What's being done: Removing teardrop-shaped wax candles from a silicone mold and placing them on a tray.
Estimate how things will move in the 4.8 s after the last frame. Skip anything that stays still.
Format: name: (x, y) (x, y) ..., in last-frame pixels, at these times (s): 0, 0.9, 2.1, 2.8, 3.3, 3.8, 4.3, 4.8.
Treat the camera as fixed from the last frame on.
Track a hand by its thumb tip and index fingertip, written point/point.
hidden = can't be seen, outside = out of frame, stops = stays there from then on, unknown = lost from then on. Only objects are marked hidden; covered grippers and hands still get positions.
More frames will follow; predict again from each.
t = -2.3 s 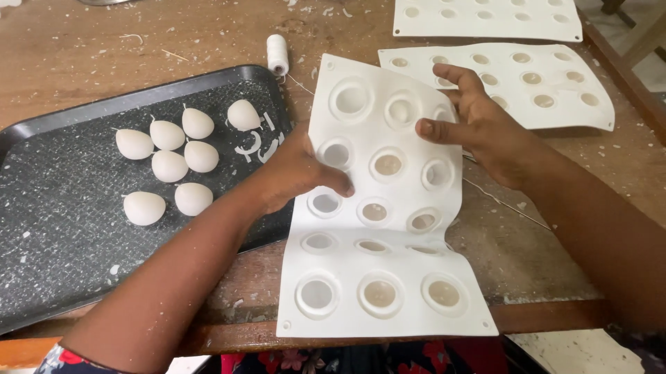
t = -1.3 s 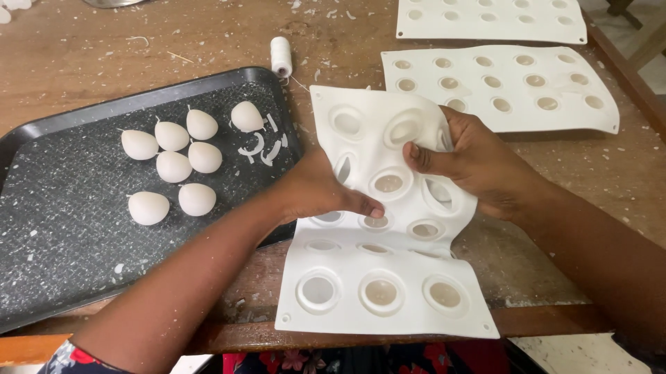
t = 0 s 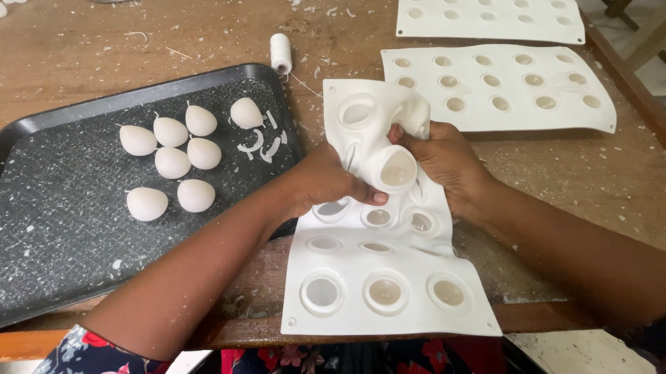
teardrop wax candle: (396, 169) (394, 171) (403, 198) (399, 149) (356, 156) (214, 120) (223, 131) (223, 131)
teardrop wax candle: (420, 222) (432, 226) (434, 223) (430, 217) stops
left hand: (381, 203)/(388, 158) (376, 204)/(384, 152) (364, 158)/(332, 107) (373, 134)/(374, 123) (368, 125)/(361, 117) (203, 95)/(205, 92) (207, 100)/(213, 94) (340, 140)/(292, 177)
right hand: (391, 128)/(385, 138) (405, 123)/(418, 91) (420, 225)/(388, 194) (424, 152)/(393, 132) (405, 169)/(383, 136) (404, 166)/(384, 148) (410, 161)/(390, 150) (439, 134)/(449, 123)

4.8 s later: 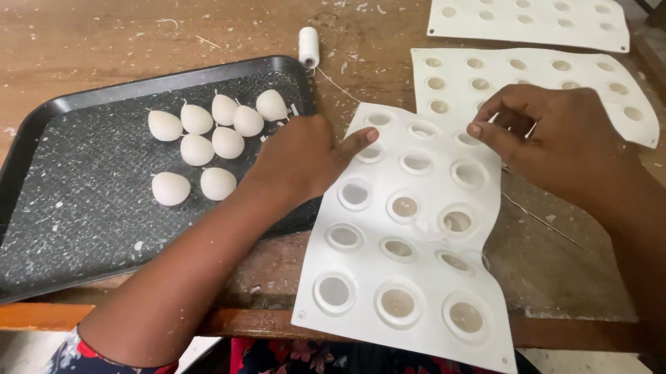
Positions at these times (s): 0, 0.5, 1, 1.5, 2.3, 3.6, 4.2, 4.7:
curved wax scrap: (425, 225) (428, 235) (413, 196) hidden hidden hidden hidden hidden
left hand: (371, 136)/(319, 171) (357, 149)/(315, 165) (418, 227)/(409, 195) (303, 122)/(295, 116) (438, 185)/(448, 157) (417, 190)/(431, 183) (441, 187)/(435, 163) (332, 122)/(337, 120)
right hand: (477, 134)/(488, 123) (444, 257)/(426, 238) (433, 202)/(429, 195) (445, 261)/(440, 250) (448, 174)/(448, 169) (492, 259)/(472, 249) (435, 190)/(441, 182) (446, 208)/(460, 195)

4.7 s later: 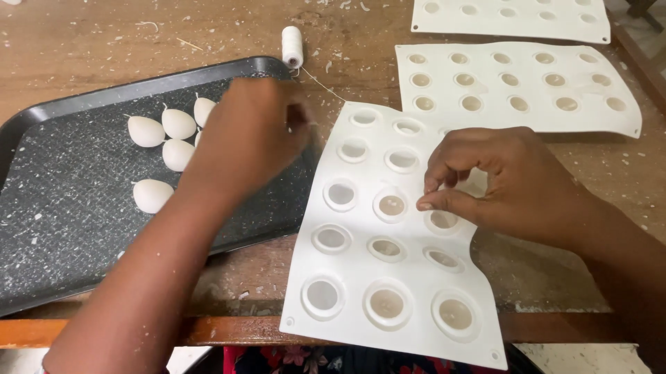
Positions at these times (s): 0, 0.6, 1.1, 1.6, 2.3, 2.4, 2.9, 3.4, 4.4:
white silicone mold: (390, 221) (390, 221) (389, 219) (402, 154) (413, 187) (412, 189) (415, 194) (426, 223) (412, 215)
teardrop wax candle: (391, 205) (391, 205) (389, 202) (401, 154) (421, 170) (419, 169) (422, 179) (431, 189) (407, 181)
teardrop wax candle: (443, 219) (443, 219) (442, 213) (454, 161) (474, 168) (466, 171) hidden hidden hidden
left hand: (305, 124)/(310, 122) (324, 138)/(297, 160) (358, 165)/(322, 190) (365, 140)/(367, 113) (402, 202)/(404, 153) (400, 203)/(402, 156) (394, 213)/(393, 152) (433, 220)/(423, 165) (417, 214)/(410, 164)
right hand: (421, 206)/(434, 193) (448, 155)/(435, 150) (438, 154)/(475, 184) (493, 85)/(465, 81) (465, 109)/(472, 125) (464, 108)/(517, 59) (424, 151)/(430, 147) (434, 145)/(447, 153) (406, 163)/(419, 148)

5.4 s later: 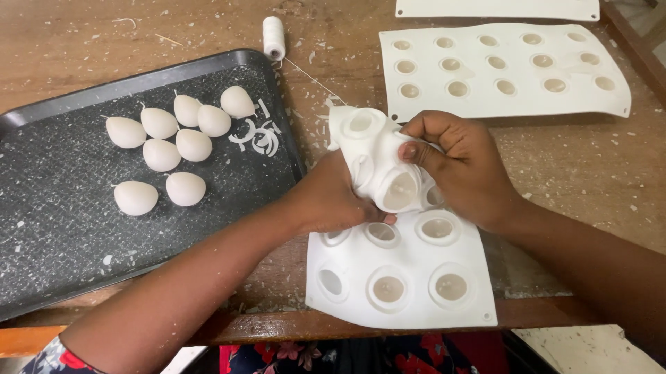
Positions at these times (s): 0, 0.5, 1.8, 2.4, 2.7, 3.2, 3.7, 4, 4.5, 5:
white silicone mold: (398, 220) (399, 218) (383, 210) (383, 210) (383, 210) (383, 210) (383, 210) (383, 210) (394, 198) (400, 194)
teardrop wax candle: (401, 191) (410, 183) (402, 170) (387, 179) (371, 179) (247, 152) (230, 167) stops
teardrop wax candle: hidden hidden hidden (423, 178) (423, 178) (423, 178) (423, 178) (423, 178) (434, 171) (438, 157)
left hand: (390, 220)/(391, 171) (396, 213)/(400, 162) (323, 111)/(291, 118) (392, 170)/(391, 147) (383, 155)/(377, 149) (241, 131)/(238, 119) (232, 135)/(237, 110) (379, 176)/(389, 141) (436, 222)/(426, 118) (437, 204)/(420, 108)
right hand: (400, 148)/(396, 153) (392, 148)/(394, 144) (387, 204)/(379, 133) (385, 211)/(392, 119) (384, 218)/(387, 120) (393, 191)/(385, 138) (396, 183)/(388, 137) (480, 116)/(495, 148) (446, 159)/(442, 168) (458, 132)/(425, 153)

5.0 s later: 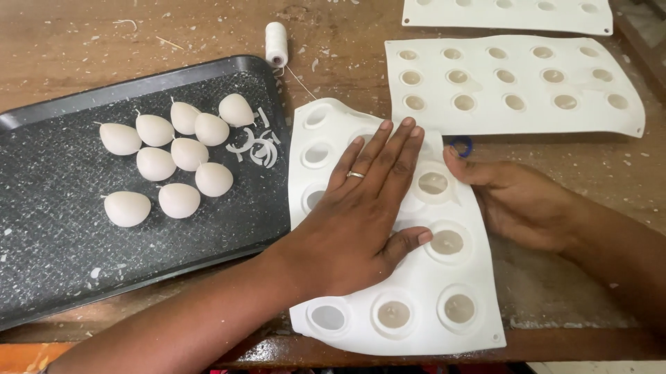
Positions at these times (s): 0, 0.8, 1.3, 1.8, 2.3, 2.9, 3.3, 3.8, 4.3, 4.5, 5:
white silicone mold: (389, 223) (409, 222) (418, 226) (418, 228) (420, 219) (410, 224) (405, 226) (403, 231) (391, 229) (389, 228) (402, 230)
teardrop wax candle: (432, 183) (457, 174) (474, 176) (474, 178) (462, 174) (451, 187) (442, 186) (434, 186) (432, 186) (430, 187) (439, 190)
thin wax ring: hidden hidden hidden hidden hidden hidden (442, 184) (405, 147) (268, 109) (272, 111) (286, 118)
left hand: (429, 233)/(414, 131) (436, 206)/(429, 123) (442, 218)/(448, 133) (441, 222)/(450, 139) (445, 226)/(459, 144) (446, 220)/(453, 162) (433, 222)/(440, 160) (389, 144)/(391, 132) (263, 91)/(258, 92) (292, 101)/(297, 93) (422, 226)/(427, 183)
right hand: (455, 154)/(420, 173) (465, 136)/(443, 150) (463, 139)/(447, 146) (456, 148)/(446, 145) (462, 139)/(445, 151) (454, 145)/(442, 166) (451, 145)/(434, 167) (447, 146)/(426, 166) (444, 147)/(427, 167) (444, 143)/(424, 164) (461, 172)/(479, 207)

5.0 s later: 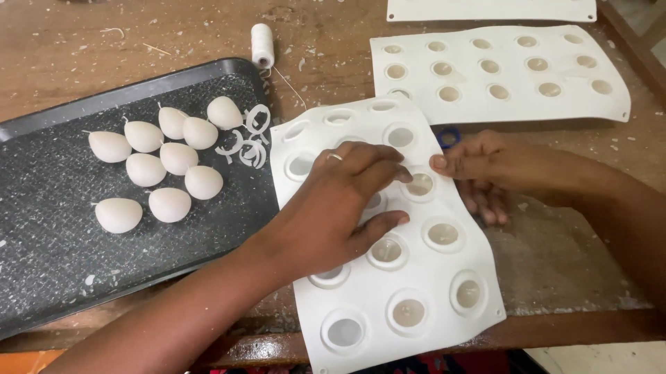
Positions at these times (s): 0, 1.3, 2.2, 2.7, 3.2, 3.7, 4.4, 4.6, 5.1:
white silicone mold: (383, 226) (385, 216) (394, 216) (395, 216) (395, 223) (384, 222) (384, 224) (383, 222) (379, 214)
teardrop wax candle: (419, 185) (411, 158) (418, 164) (421, 168) (422, 167) (422, 171) (425, 185) (425, 184) (416, 162)
left hand: (402, 222)/(406, 179) (416, 205)/(383, 113) (416, 205)/(384, 109) (417, 211)/(390, 114) (421, 206)/(383, 115) (417, 203)/(376, 154) (400, 201)/(402, 171) (400, 196)/(401, 171) (396, 201)/(375, 139)
right hand: (443, 166)/(464, 201) (439, 136)/(397, 157) (451, 123)/(408, 147) (437, 136)/(411, 155) (443, 126)/(415, 146) (443, 131)/(429, 139) (435, 133)/(419, 139) (431, 132)/(417, 138) (432, 129)/(421, 133)

